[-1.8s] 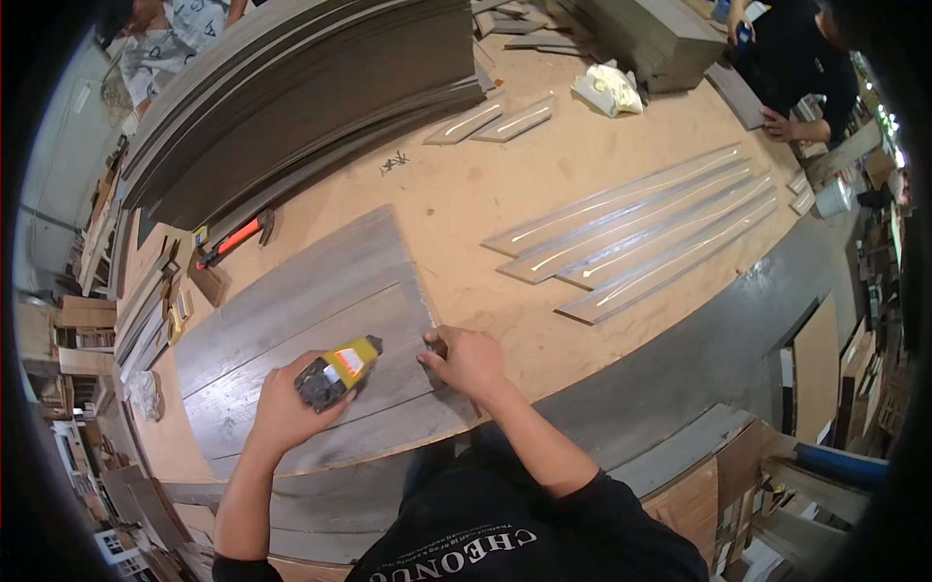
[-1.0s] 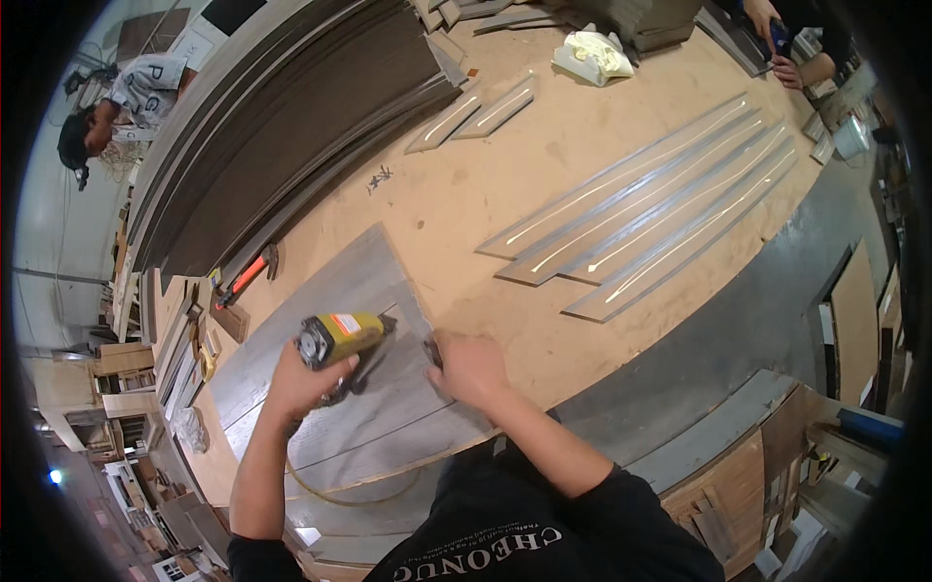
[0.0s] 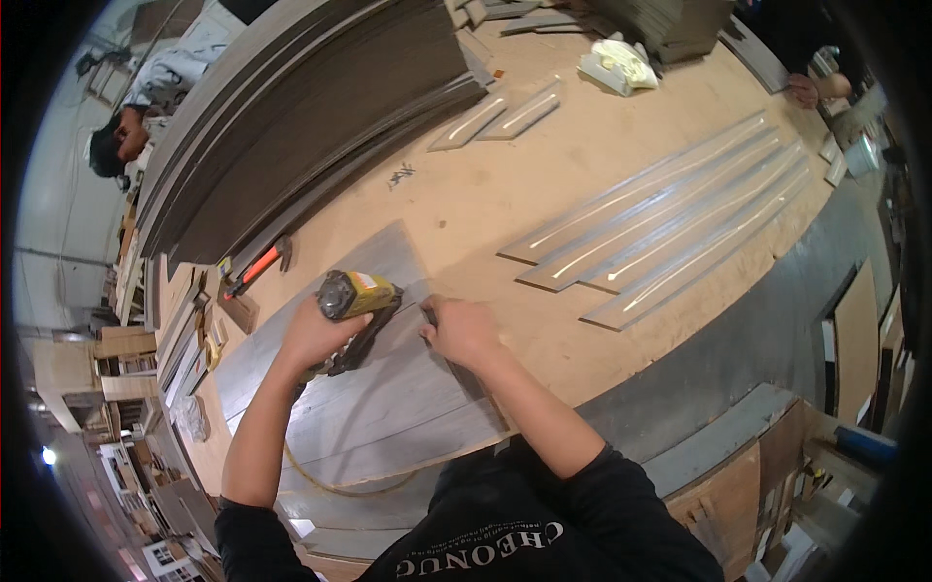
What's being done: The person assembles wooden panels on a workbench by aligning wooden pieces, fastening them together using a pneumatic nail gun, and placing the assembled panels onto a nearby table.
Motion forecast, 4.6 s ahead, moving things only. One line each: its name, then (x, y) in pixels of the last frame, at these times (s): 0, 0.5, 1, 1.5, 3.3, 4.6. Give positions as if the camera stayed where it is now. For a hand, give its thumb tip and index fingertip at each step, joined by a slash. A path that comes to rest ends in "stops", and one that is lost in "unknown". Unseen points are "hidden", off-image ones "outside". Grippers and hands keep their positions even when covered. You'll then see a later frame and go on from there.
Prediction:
yellow pneumatic nail gun: (357, 301) (301, 349) (310, 338) (255, 386) (210, 432) (221, 448)
gray framed wooden panel: (357, 390) (357, 390) (357, 390) (357, 390) (341, 397) (311, 404)
small dark spacer block: (430, 314) (369, 320) (373, 323) (381, 318) (446, 275) hidden
left hand: (367, 316)/(355, 309) (310, 364)/(305, 358) (320, 354)/(310, 352) (266, 396)/(264, 400) (220, 442)/(207, 438) (208, 461)/(215, 456)
right hand: (423, 329)/(433, 311) (372, 324)/(366, 302) (371, 331)/(368, 314) (380, 324)/(377, 309) (424, 275)/(447, 246) (438, 268)/(437, 265)

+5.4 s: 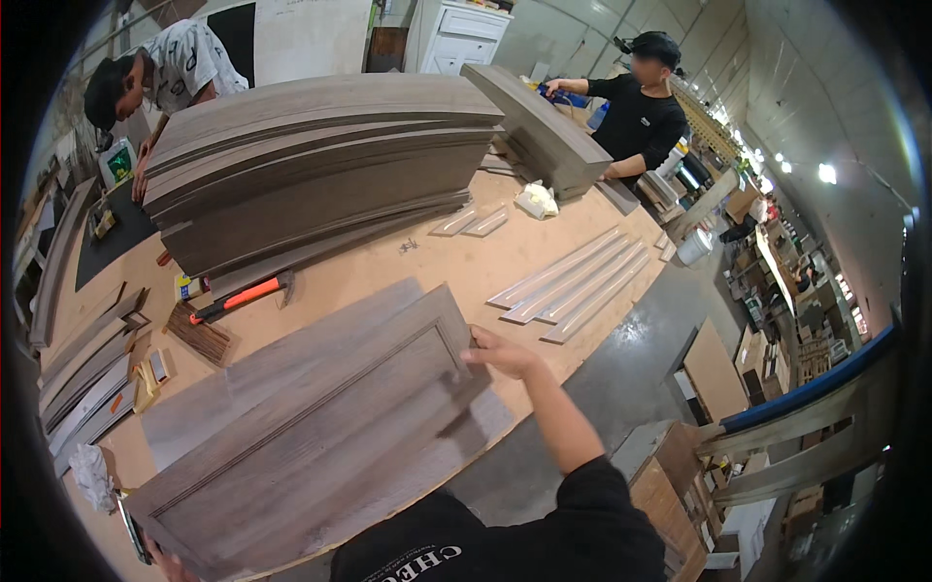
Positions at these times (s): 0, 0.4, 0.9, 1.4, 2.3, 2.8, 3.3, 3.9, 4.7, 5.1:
gray framed wooden panel: (320, 444) (332, 442) (270, 493) outside outside hidden hidden hidden hidden hidden
plain gray wooden panel: (320, 99) (320, 99) (320, 99) (320, 99) (320, 99) (320, 99) (320, 99) (339, 105) (327, 383) (310, 415)
left hand: (149, 563)/(145, 552) (156, 570)/(142, 551) (183, 552)/(185, 543) unknown
right hand: (461, 356)/(451, 330) (461, 323)/(451, 316) (424, 306)/(417, 295) (296, 536)/(285, 506) outside outside/(341, 579) (398, 484)/(393, 472) (380, 458)/(389, 429) (427, 386)/(402, 374) (408, 464)/(416, 476)

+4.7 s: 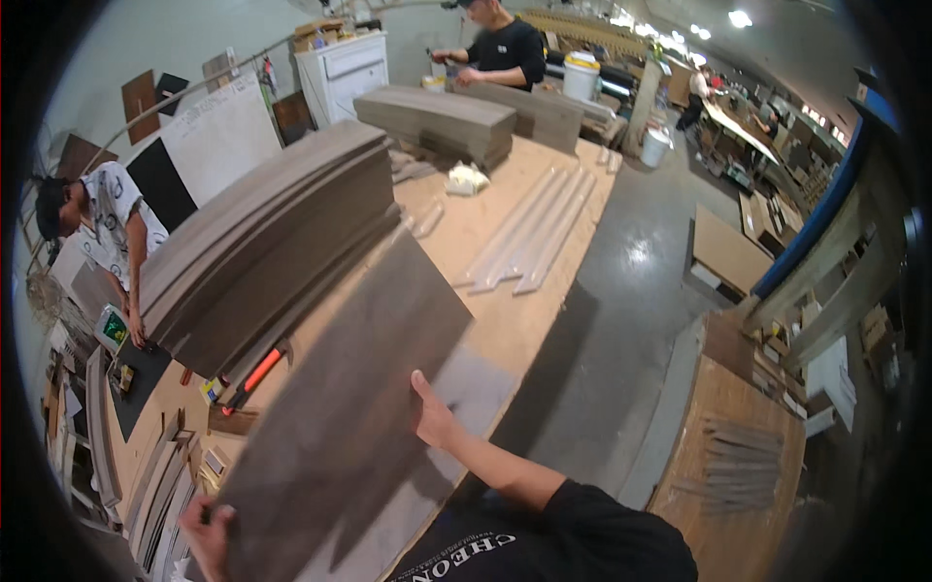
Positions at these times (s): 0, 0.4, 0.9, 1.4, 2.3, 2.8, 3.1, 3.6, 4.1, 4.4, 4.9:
plain gray wooden panel: (342, 415) (350, 454) (344, 434) stops
long mitered wooden strip: (507, 226) (507, 226) (507, 226) (507, 226) (458, 316) (396, 364) (347, 431) (396, 478) (396, 490) (398, 489) (409, 498)
small dark spacer block: hidden hidden (470, 392) (486, 396) hidden hidden hidden hidden hidden hidden (501, 360)
left hand: (222, 509)/(209, 500) (271, 521)/(249, 503) (335, 535)/(300, 522) (426, 370)/(409, 340) (393, 486)/(392, 488) (326, 515)/(303, 504) (322, 465)/(312, 435) (343, 551)/(321, 522) (352, 558)/(331, 529) (354, 559)/(333, 529) (356, 475)/(337, 438)
right hand: (416, 380)/(397, 381) (435, 456)/(453, 465) (460, 403)/(466, 369) (482, 403)/(478, 377) (495, 265)/(463, 267) (378, 347)/(390, 325) (352, 402)/(359, 390) (486, 392)/(483, 361) (480, 394)/(478, 386) (480, 393)/(479, 386) (484, 363)/(482, 350)

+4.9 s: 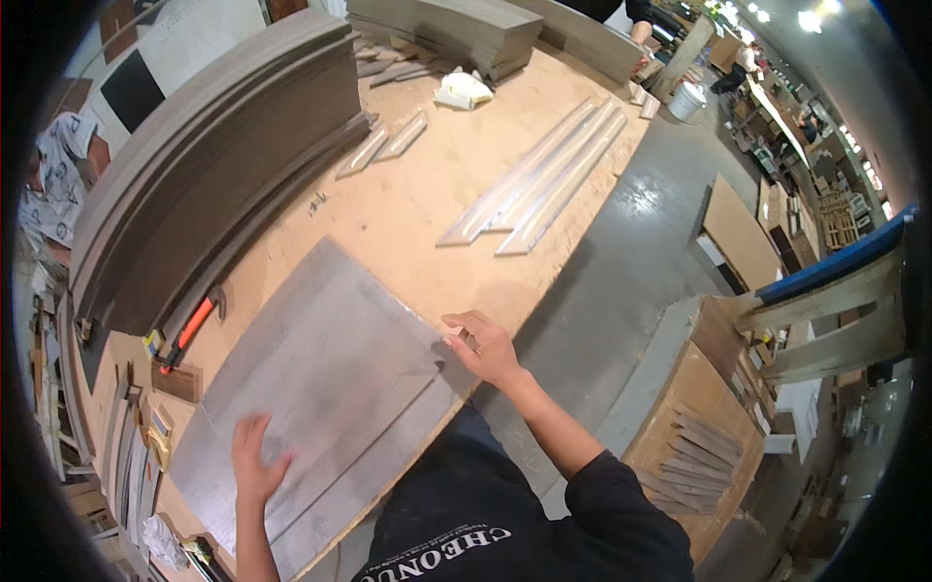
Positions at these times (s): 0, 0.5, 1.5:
short mitered wooden strip: (403, 137) (406, 139) (371, 313)
left hand: (291, 455)/(270, 415) (415, 155)/(402, 134) (318, 345)/(322, 309)
right hand: (447, 341)/(447, 323) (442, 320)/(440, 310) (414, 357)/(377, 334)

